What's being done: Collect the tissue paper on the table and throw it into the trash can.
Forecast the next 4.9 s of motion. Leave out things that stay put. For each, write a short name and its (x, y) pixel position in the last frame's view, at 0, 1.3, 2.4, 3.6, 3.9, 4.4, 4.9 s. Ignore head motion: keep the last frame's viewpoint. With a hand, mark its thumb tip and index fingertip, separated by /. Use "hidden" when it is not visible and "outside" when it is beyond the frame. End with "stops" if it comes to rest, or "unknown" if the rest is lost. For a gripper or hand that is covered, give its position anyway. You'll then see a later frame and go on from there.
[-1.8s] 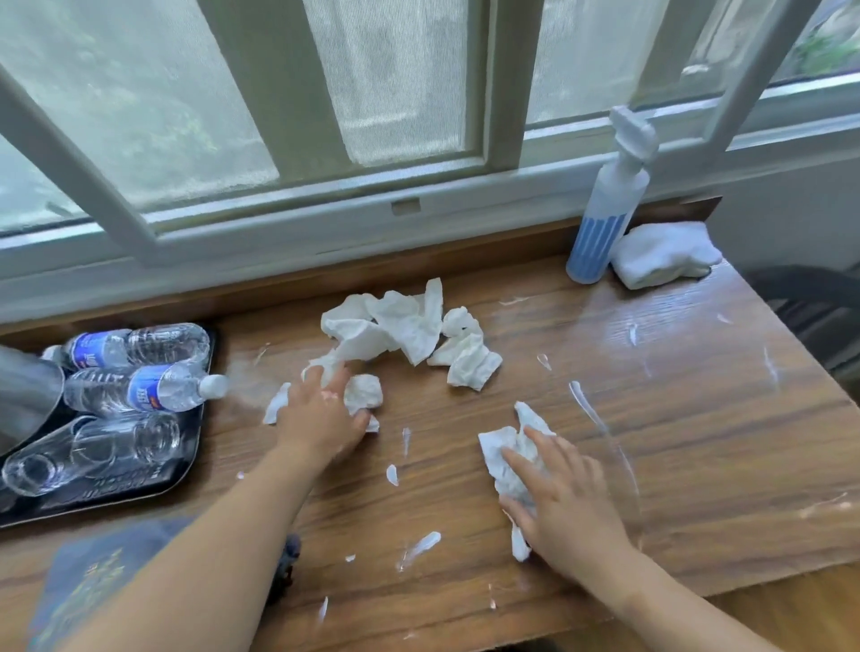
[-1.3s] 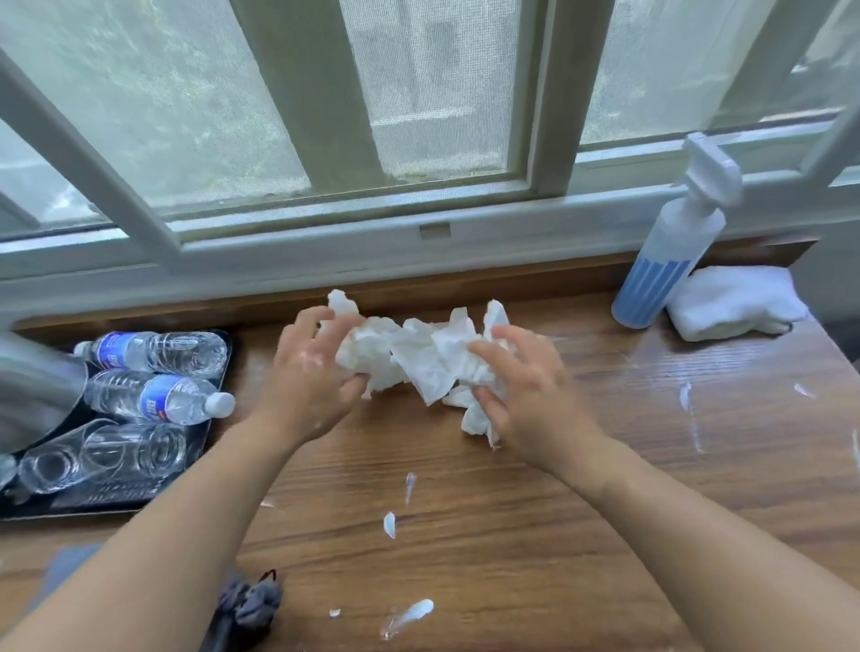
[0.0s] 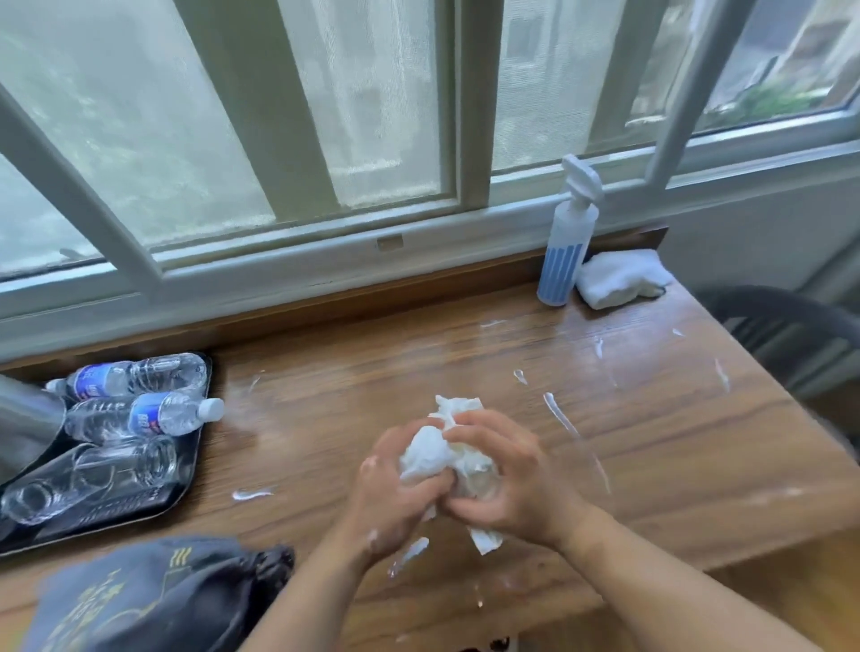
crumpled white tissues: (450, 460) outside outside outside outside stops
left hand: (449, 481)/(450, 426) outside outside outside outside outside outside
right hand: (446, 492)/(448, 435) outside outside outside outside outside outside

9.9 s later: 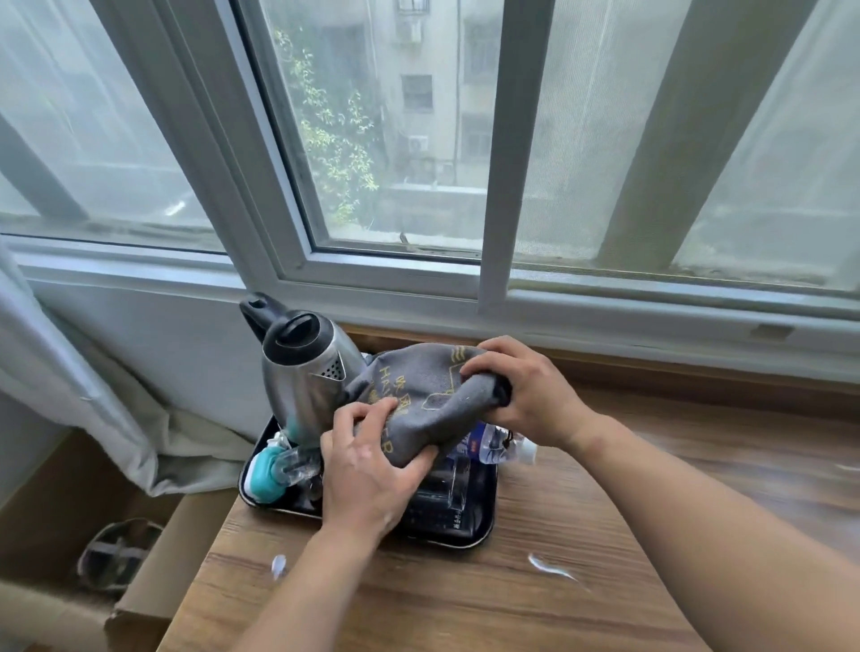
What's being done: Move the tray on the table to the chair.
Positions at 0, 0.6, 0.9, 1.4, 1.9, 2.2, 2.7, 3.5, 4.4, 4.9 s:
gray drawstring hair dryer bag: (423, 399) (431, 410) (426, 416) (414, 417) (414, 417) (410, 417) (413, 416) (471, 430) outside hidden
black tray with kettle, bottles and glasses: (376, 470) (376, 470) (376, 470) (376, 470) (376, 465) (371, 464) (377, 465) (410, 472) outside outside
left hand: (434, 451)/(396, 404) (421, 472)/(377, 406) (395, 483)/(357, 409) (277, 493)/(250, 417) (294, 499)/(281, 404) (294, 490)/(278, 393) (300, 475)/(277, 386) (334, 487)/(312, 375) outside/(702, 530) outside
right hand: (480, 412)/(464, 374) (486, 431)/(462, 354) (488, 439)/(479, 347) (456, 543)/(485, 444) (413, 538)/(491, 438) (404, 526)/(489, 430) (396, 511)/(491, 422) (440, 554)/(561, 445) outside unknown

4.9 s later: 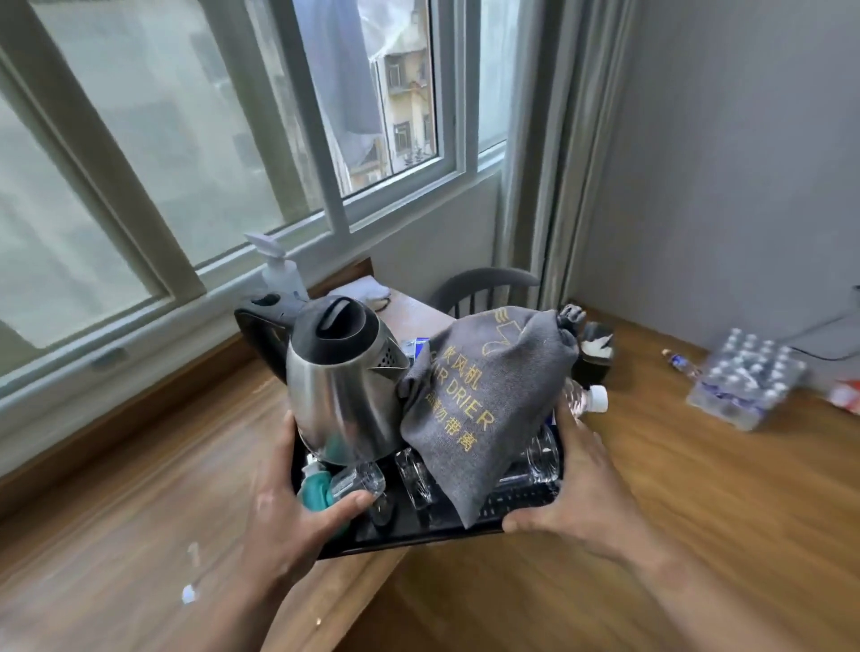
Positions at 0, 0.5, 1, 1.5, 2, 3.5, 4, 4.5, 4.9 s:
gray drawstring hair dryer bag: (484, 397) (608, 290) (649, 227) (633, 203) (596, 209) (542, 337) (524, 342) stops
black tray with kettle, bottles and glasses: (430, 468) (555, 332) (609, 263) (621, 239) (594, 242) (548, 364) (529, 368) (521, 368) (518, 363)
left hand: (370, 503)/(302, 405) (512, 338)/(468, 278) (580, 261)/(520, 230) (615, 243)/(539, 238) (597, 242)/(523, 253) (552, 383)/(506, 390) (532, 385)/(489, 393) (523, 388)/(479, 395) (526, 380)/(482, 390)
right hand: (498, 531)/(555, 379) (604, 378)/(669, 283) (655, 292)/(692, 220) (672, 246)/(656, 193) (635, 247)/(608, 201) (579, 361)/(550, 324) (559, 365)/(533, 328) stops

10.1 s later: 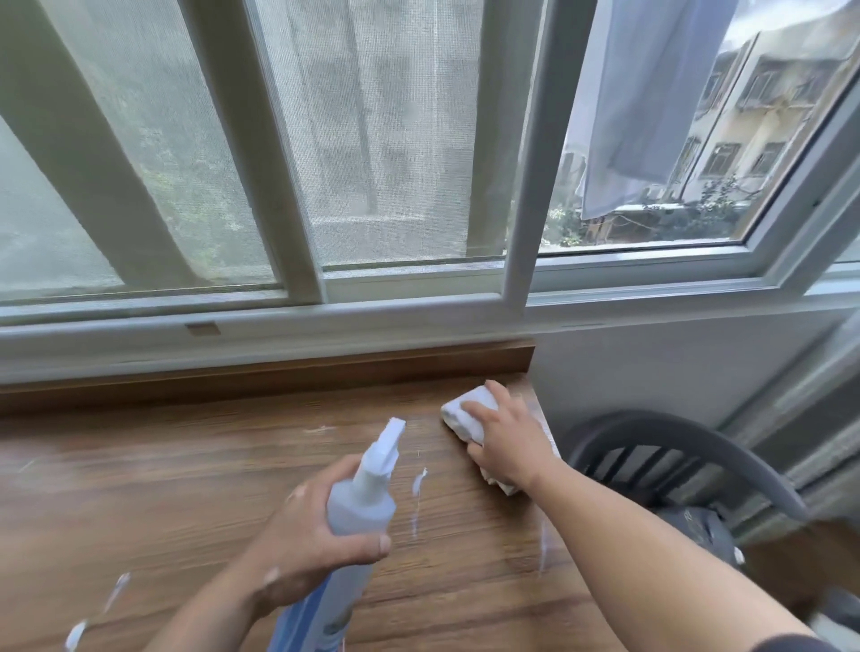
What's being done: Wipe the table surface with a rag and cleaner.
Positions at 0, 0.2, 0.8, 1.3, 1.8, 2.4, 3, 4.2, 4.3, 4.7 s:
white and blue spray bottle: (344, 544) (354, 560) (346, 578) (343, 592) (303, 603) (292, 622) (328, 592) (369, 560) (365, 557) (347, 544)
folded white rag: (486, 428) (490, 438) (506, 413) (481, 428) (425, 474) (422, 459) (424, 432) (444, 520) (443, 518) (505, 407)
left hand: (391, 555)/(396, 463) (399, 570)/(406, 479) (398, 568)/(398, 524) (392, 588)/(397, 538) (348, 590)/(359, 530) (344, 585)/(350, 540) (379, 559)/(387, 517) (441, 534)/(448, 508) (433, 527)/(446, 499) (400, 521)/(417, 481)
right hand: (472, 441)/(465, 402) (471, 461)/(474, 416) (501, 435)/(500, 389) (474, 449)/(473, 405) (421, 513)/(410, 460) (414, 494)/(410, 446) (412, 458)/(419, 422) (415, 586)/(422, 513) (415, 591)/(424, 517) (499, 429)/(501, 387)

